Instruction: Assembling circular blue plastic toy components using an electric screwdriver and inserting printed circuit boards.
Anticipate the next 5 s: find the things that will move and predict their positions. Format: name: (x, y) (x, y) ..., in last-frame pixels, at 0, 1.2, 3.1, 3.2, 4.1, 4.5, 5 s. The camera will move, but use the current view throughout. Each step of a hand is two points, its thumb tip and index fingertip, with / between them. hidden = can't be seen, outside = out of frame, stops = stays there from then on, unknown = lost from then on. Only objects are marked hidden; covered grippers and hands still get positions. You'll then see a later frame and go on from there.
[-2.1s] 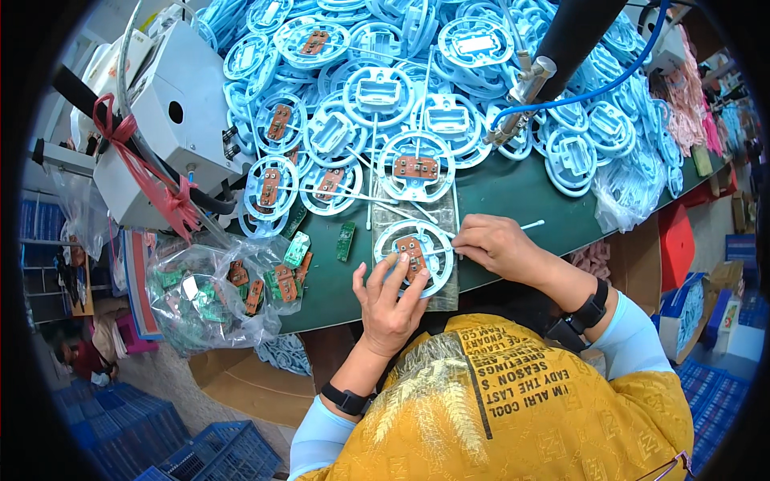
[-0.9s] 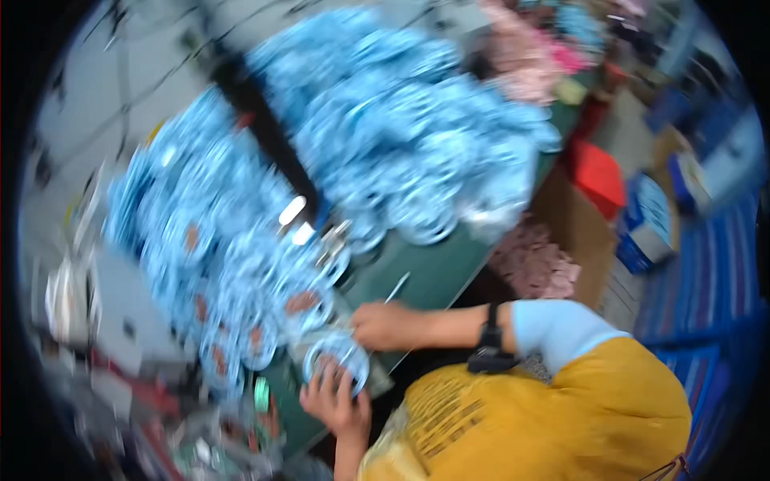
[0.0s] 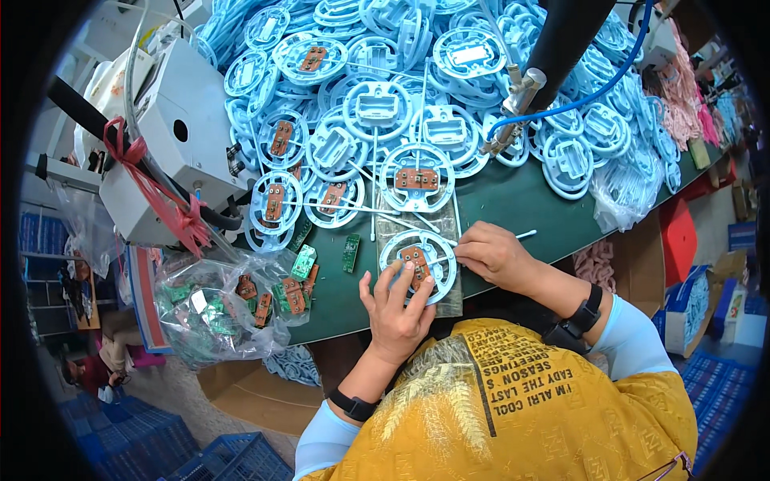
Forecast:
blue plastic ring with circuit board and stick: (417, 266) (417, 262) (397, 258) (391, 256) (388, 258) (415, 262) (417, 263)
black electric screwdriver: (562, 48) (583, 89) (356, 37) (368, 27) (507, 49) (476, 58) (469, 65)
left hand: (425, 301)/(432, 280) (445, 296)/(430, 280) (375, 255)/(371, 249) (369, 253)/(364, 247) (406, 297)/(392, 266) (422, 303)/(413, 273) (422, 305)/(415, 275)
right hand: (459, 263)/(458, 255) (479, 189)/(478, 97) (383, 144)/(398, 49) (394, 136)/(409, 47) (413, 102)/(410, 20) (382, 121)/(380, 41) (363, 158)/(364, 78)

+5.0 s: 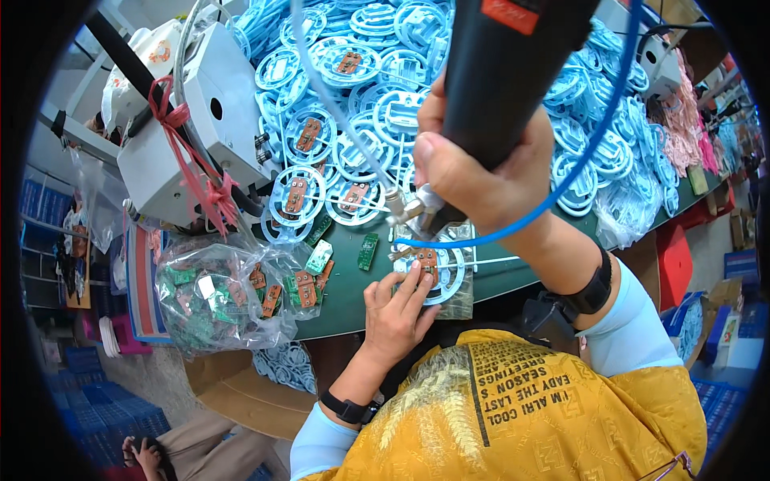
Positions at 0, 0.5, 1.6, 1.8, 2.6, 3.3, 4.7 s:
blue plastic ring with circuit board and stick: (430, 267) (430, 265) (433, 266) (433, 263) (434, 264) (420, 254) (510, 274)
black electric screwdriver: (496, 84) (573, 99) (551, 135) (606, 130) (566, 142) (553, 60) (572, 39)
left hand: (430, 308)/(427, 277) (435, 298)/(423, 266) (433, 297)/(427, 271) (437, 297)/(427, 263) (437, 295)/(424, 262) (407, 269)/(406, 254) (456, 306)/(450, 268)
right hand: (415, 145)/(420, 81) (496, 130)/(496, 45) (458, 201)/(447, 109) (527, 169)/(515, 49) (469, 210)/(466, 133) (498, 118)/(520, 65) (535, 254)/(542, 231)

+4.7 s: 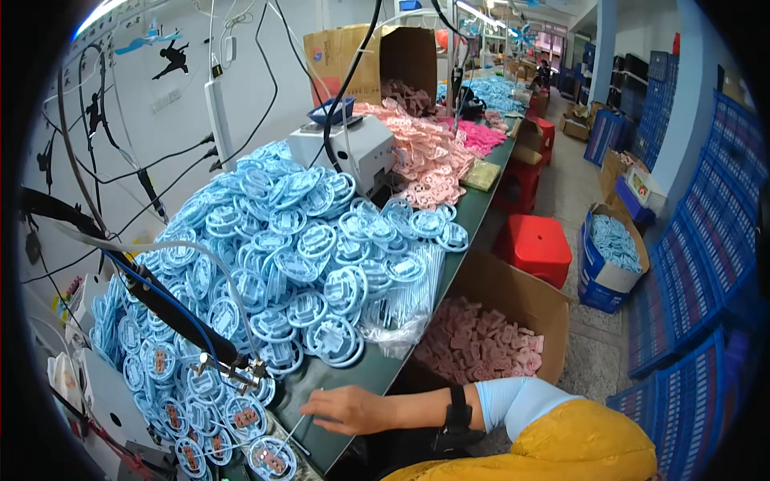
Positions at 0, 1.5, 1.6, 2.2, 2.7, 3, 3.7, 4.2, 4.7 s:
left hand: outside/(250, 469) outside/(250, 475) outside/(249, 475) outside/(238, 480) outside outside outside outside (258, 478)/(250, 478)
right hand: (319, 423)/(302, 409) (317, 430)/(304, 421) (318, 427)/(305, 418) (320, 426)/(310, 417) (325, 440)/(321, 433) (324, 437)/(321, 431) (326, 439)/(322, 434) (320, 432)/(313, 428) (286, 456)/(265, 446)

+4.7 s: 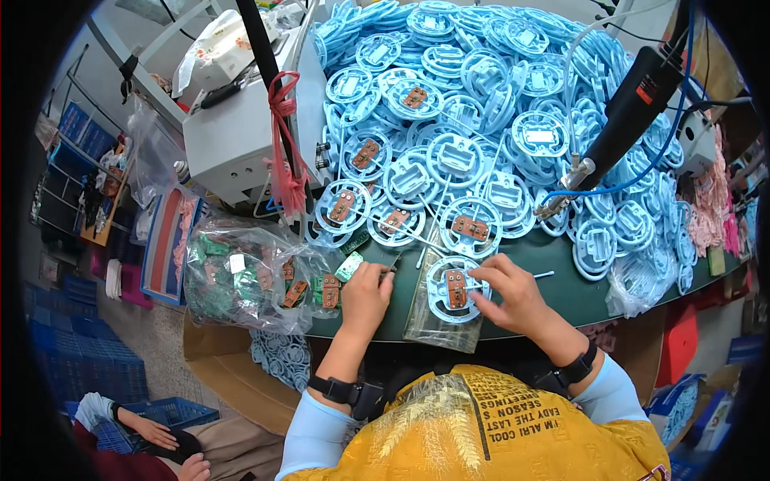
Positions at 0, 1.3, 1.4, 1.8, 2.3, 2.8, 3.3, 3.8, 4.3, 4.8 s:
blue plastic ring with circuit board and stick: (456, 289) (376, 159) stops
small green and brown circuit board: (387, 269) (380, 305) (382, 308) (390, 324) (392, 349) (392, 412) (370, 430) (261, 436) (401, 323) (432, 296)
left hand: (393, 278)/(384, 271) (378, 317)/(375, 313) (377, 319)/(374, 314) (382, 327)/(380, 320) (384, 361)/(380, 354) (383, 425)/(379, 418) (366, 436)/(360, 430) (275, 441)/(274, 437) (398, 334)/(400, 333) (426, 304)/(411, 310)
right hand: (475, 297)/(472, 274) (453, 233)/(438, 200) (445, 278)/(429, 257) (462, 304)/(456, 285) (484, 301)/(484, 270) unknown

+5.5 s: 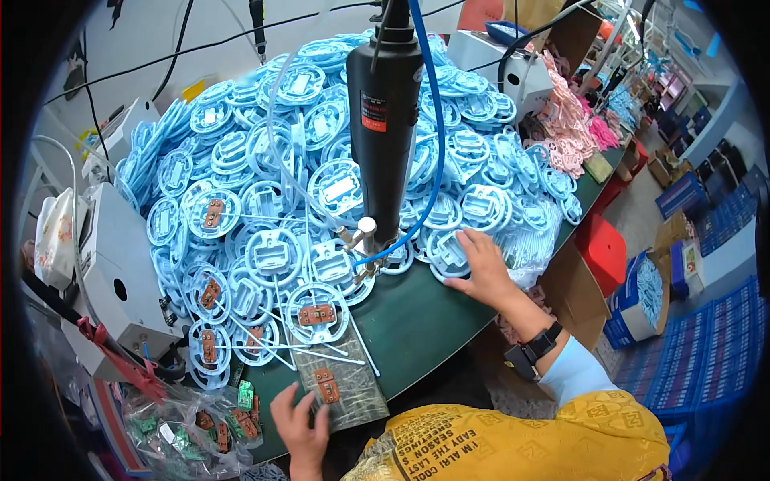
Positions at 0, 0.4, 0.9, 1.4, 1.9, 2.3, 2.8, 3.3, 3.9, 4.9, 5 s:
small green and brown circuit board: (326, 385) (331, 380) (330, 381) hidden hidden hidden (315, 405) (330, 390) (327, 385) (289, 383) (287, 381)
blue plastic ring: (451, 251) (399, 318) (394, 341) (360, 347) (347, 362) (332, 382) (327, 388) (327, 388) stops
left hand: (317, 410)/(306, 396) (342, 401)/(330, 384) (332, 392)/(328, 381) (321, 392)/(318, 382) (286, 389)/(289, 388) (288, 401)/(289, 400) (312, 409)/(306, 402) (329, 394)/(326, 385) (327, 390)/(324, 381) (284, 385)/(283, 379) (283, 385)/(280, 378)
right hand: (455, 276)/(463, 237) (415, 333)/(404, 302) (417, 335)/(400, 342) (381, 345)/(376, 330) (357, 372)/(362, 360) (358, 385)/(349, 378) (378, 391)/(357, 386) (377, 392)/(357, 388) (374, 392)/(356, 388) (370, 384)/(355, 379) (370, 380)/(356, 375)

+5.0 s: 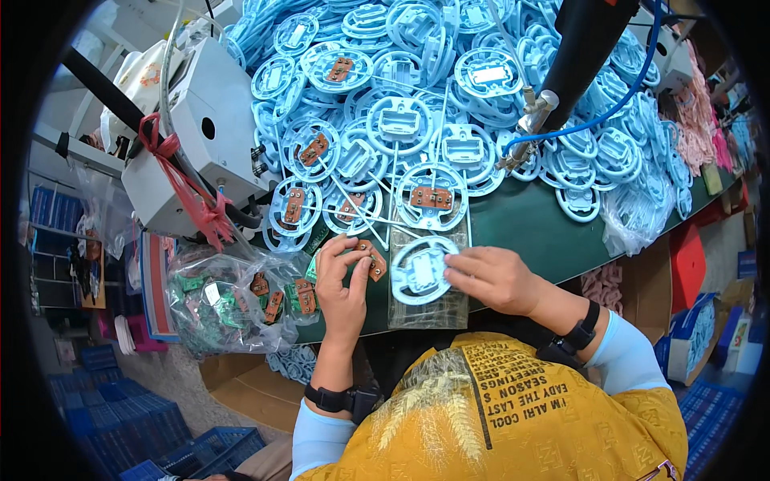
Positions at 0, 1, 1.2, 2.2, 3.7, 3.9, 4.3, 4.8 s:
blue plastic ring: (425, 269) (431, 276) (432, 279) (402, 291) (402, 289) (394, 287) (398, 286) (416, 285)
left hand: (366, 263)/(366, 255) (417, 263)/(406, 240) (418, 265)/(409, 245) (391, 283)/(379, 265) (389, 282)/(379, 264) (384, 280)/(375, 263) (386, 277)/(375, 260) (402, 276)/(387, 260)
right hand: (463, 283)/(453, 272) (453, 252)/(450, 257) (454, 256)/(450, 260) (482, 195)/(475, 171) (543, 224)/(550, 209) (528, 205)/(541, 184) (503, 146)/(500, 128) (468, 217)/(476, 200)

